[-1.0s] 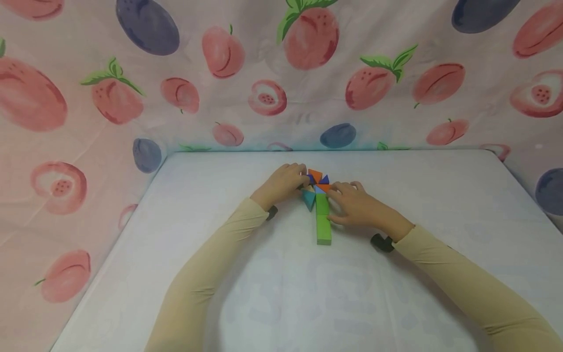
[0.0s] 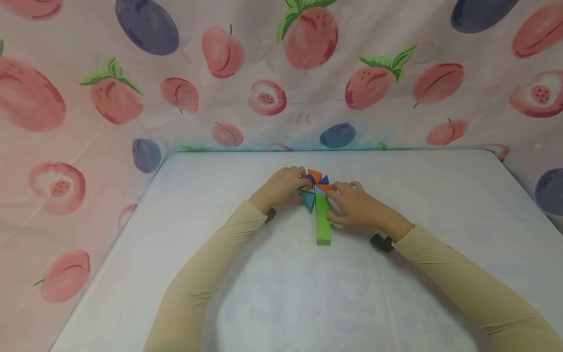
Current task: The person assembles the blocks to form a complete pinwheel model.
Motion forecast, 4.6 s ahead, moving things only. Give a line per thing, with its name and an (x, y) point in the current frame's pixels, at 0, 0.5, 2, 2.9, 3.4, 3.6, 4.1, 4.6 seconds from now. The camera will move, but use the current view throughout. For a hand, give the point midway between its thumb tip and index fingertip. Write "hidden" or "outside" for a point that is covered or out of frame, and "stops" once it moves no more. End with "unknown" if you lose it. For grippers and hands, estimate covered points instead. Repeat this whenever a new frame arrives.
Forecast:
left hand: (308, 194) (310, 171) (325, 177) (321, 174) (298, 181) stops

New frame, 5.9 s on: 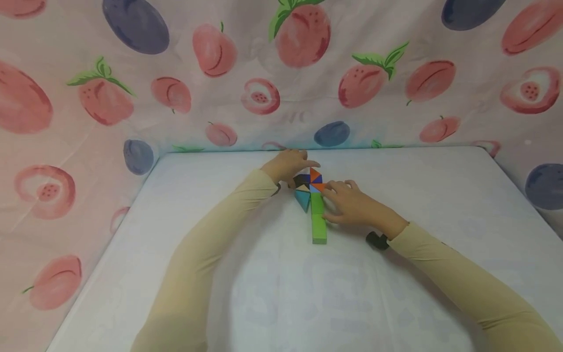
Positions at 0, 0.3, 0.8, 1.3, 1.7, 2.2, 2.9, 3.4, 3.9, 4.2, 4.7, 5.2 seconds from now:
small tan triangular block: (303, 188) (303, 188) (303, 188) hidden hidden hidden hidden (289, 184) (294, 186) (294, 186) (299, 189) (301, 191)
left hand: (308, 178) (308, 180) (304, 177) (303, 193) (304, 195) (306, 199) (294, 189) (293, 190) (300, 189) (299, 192) (303, 192) (304, 192)

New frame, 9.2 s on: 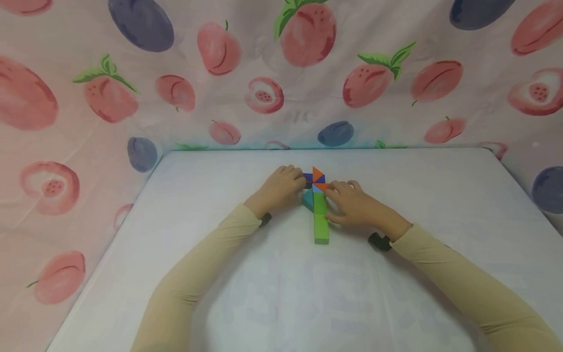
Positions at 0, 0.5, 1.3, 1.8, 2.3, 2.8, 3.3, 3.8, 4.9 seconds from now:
left hand: (303, 191) (299, 183) (304, 185) (306, 186) (309, 186) (298, 188) (304, 190) (304, 191) (292, 194)

